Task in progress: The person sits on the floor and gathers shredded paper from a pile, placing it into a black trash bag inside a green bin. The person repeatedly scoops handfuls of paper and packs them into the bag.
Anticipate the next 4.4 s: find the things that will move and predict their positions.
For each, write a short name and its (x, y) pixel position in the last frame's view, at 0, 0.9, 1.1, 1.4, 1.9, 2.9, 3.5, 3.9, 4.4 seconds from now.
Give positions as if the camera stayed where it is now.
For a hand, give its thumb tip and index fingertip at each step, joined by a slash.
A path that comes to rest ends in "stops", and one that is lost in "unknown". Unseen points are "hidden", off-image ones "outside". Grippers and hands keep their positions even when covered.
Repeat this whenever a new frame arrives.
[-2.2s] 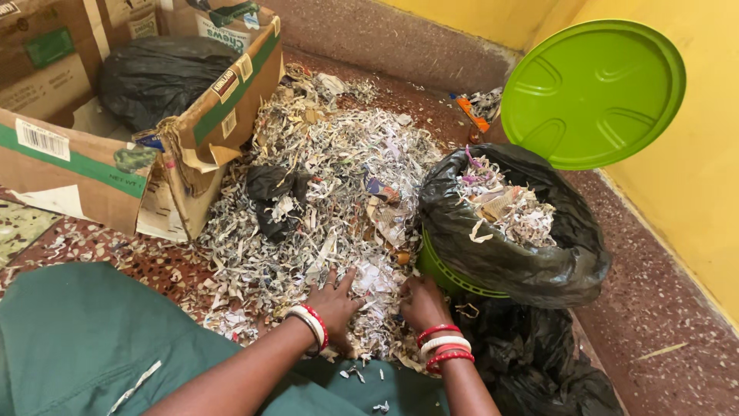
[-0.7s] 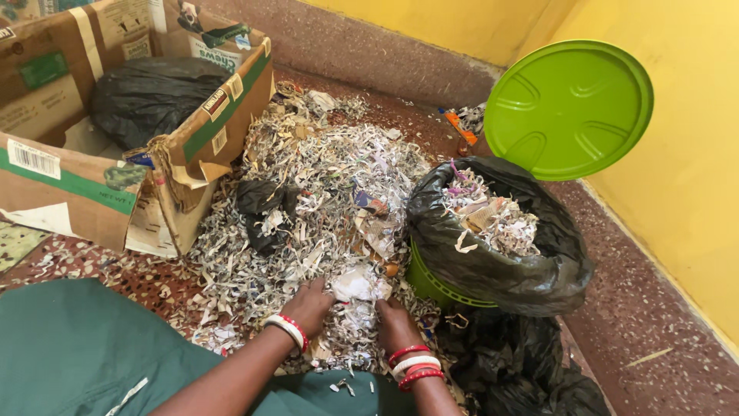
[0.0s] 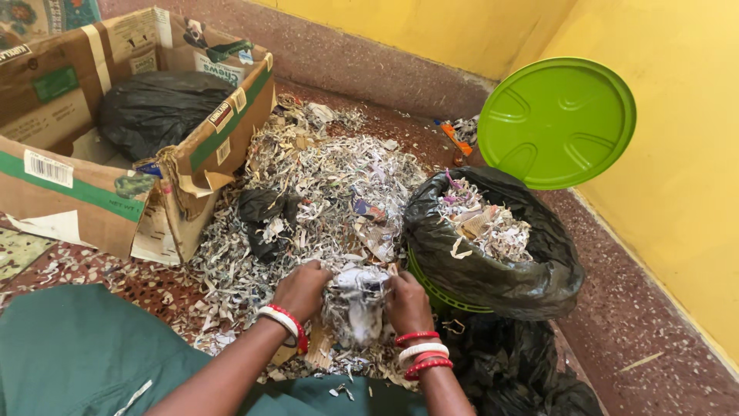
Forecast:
handful of shredded paper strips: (358, 303) (379, 227) (397, 210) (444, 194) (552, 170) (468, 236) (459, 229) (470, 225) (480, 232)
left hand: (314, 290)/(331, 278) (343, 205)/(362, 199) (371, 185)/(390, 179) (418, 169)/(442, 156) (527, 155)/(549, 143) (459, 237)/(452, 213) (450, 220)/(465, 208) (453, 216)/(462, 202) (460, 224)/(463, 209)
right hand: (391, 291)/(388, 287) (403, 239)/(400, 233) (414, 228)/(411, 222) (463, 201)/(459, 189) (554, 182)/(556, 171) (477, 261)/(473, 260) (475, 240)/(462, 233) (461, 239)/(463, 243) (449, 258)/(456, 266)

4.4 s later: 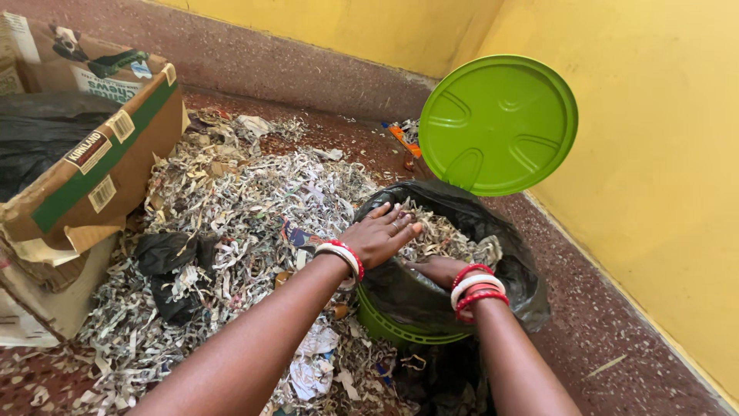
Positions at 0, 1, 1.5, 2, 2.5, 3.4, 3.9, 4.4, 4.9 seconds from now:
handful of shredded paper with white scrap: hidden hidden (312, 322) (304, 331) (303, 336) (295, 338) (296, 334) (295, 312) (298, 267)
left hand: (412, 235)/(416, 217) (356, 263)/(350, 225) (311, 308)/(310, 270) (285, 404)/(290, 323) (274, 398)/(287, 325) (261, 347)/(276, 333) (263, 341)/(270, 326) (248, 309)/(263, 295) (257, 251)/(275, 237)
right hand: (408, 268)/(418, 273) (372, 251)/(371, 229) (335, 299)/(329, 261) (316, 355)/(316, 309) (313, 386)/(315, 323) (306, 364)/(308, 327) (312, 351)/(318, 328) (321, 323)/(324, 305) (325, 282)/(331, 262)

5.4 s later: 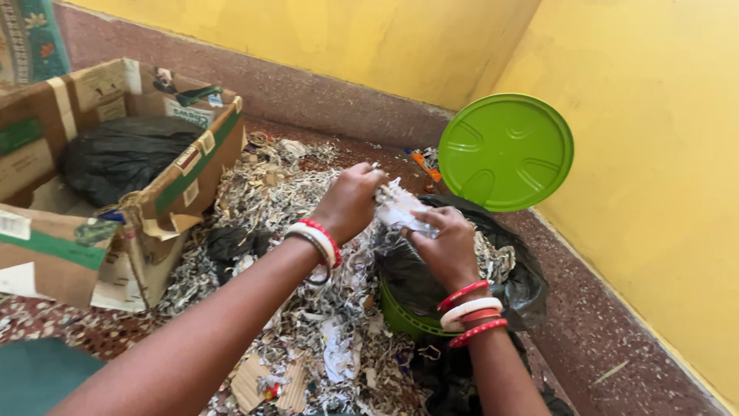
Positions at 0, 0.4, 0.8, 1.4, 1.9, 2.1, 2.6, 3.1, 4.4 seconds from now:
handful of shredded paper with white scrap: (398, 207) (487, 200) (472, 246) (448, 242) (458, 253) stops
handful of mixed paper shreds: hidden hidden hidden hidden (340, 347) (340, 347) (331, 344) (324, 346) (317, 347)
left hand: (369, 192)/(385, 181) (450, 181)/(468, 168) (463, 258)/(461, 224) (426, 261)/(418, 238) (352, 286)/(346, 263) (328, 308)/(326, 283) (305, 354)/(305, 318) (295, 389)/(302, 327) (285, 345)/(296, 332)
right hand: (408, 230)/(416, 211) (489, 223)/(503, 208) (472, 267)/(481, 253) (452, 264)/(451, 244) (388, 279)/(384, 256) (372, 288)/(367, 265) (350, 341)/(348, 315) (330, 369)/(344, 333) (348, 369)/(331, 348)

